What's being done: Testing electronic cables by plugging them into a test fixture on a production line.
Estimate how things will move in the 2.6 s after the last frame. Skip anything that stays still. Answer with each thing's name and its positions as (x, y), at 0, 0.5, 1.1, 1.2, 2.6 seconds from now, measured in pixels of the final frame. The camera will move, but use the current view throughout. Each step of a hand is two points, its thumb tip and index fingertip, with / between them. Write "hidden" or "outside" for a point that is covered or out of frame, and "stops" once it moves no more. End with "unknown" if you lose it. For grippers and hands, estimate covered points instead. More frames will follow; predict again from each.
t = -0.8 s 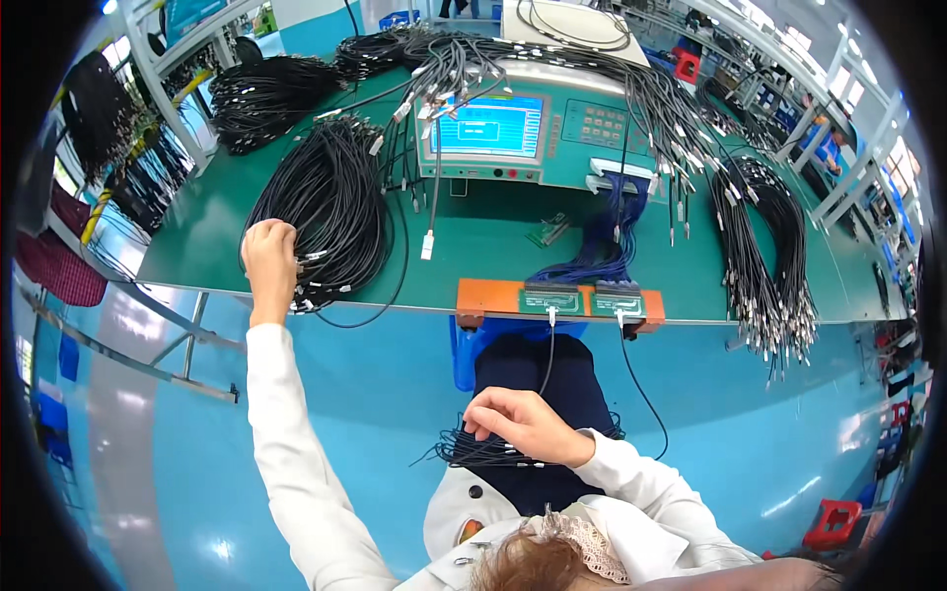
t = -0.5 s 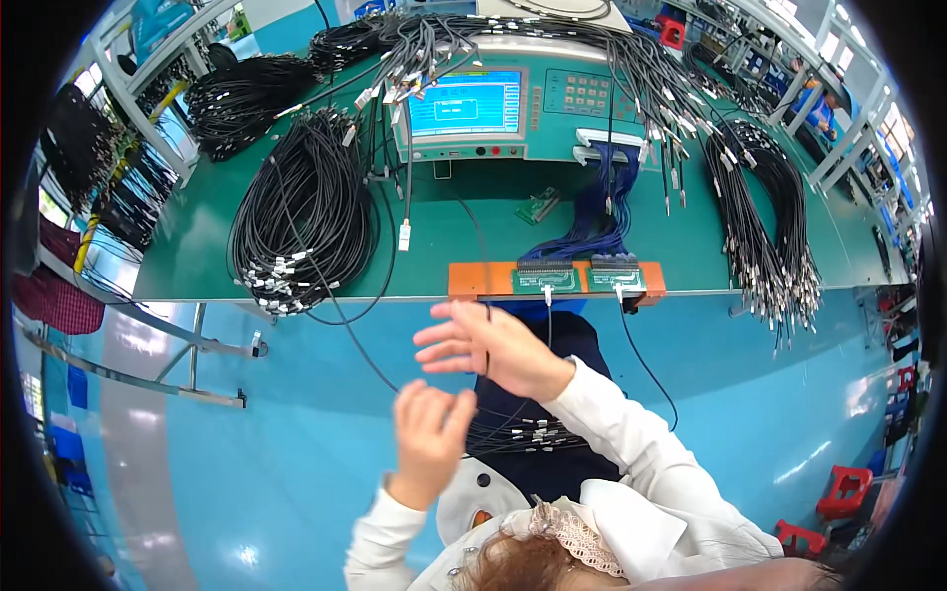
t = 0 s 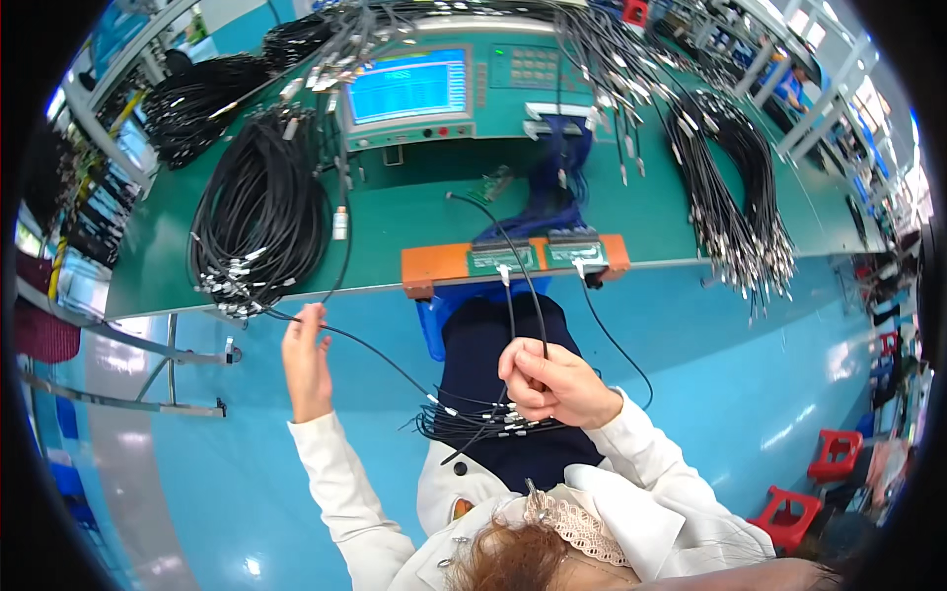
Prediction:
black cable with silver plugs: (432, 399) (521, 433) (499, 455) (501, 455) (553, 417)
black cable with white plugs: (645, 406) (645, 406) (568, 430) (568, 431) hidden
left hand: (306, 313)/(317, 313) (172, 431)/(173, 419) (502, 336)/(504, 350) (507, 347)/(509, 361) (530, 325)/(535, 324)
right hand: (518, 354)/(506, 378) (764, 338)/(753, 330) (568, 309)/(574, 323) (575, 315)/(579, 327) (569, 344)/(563, 351)

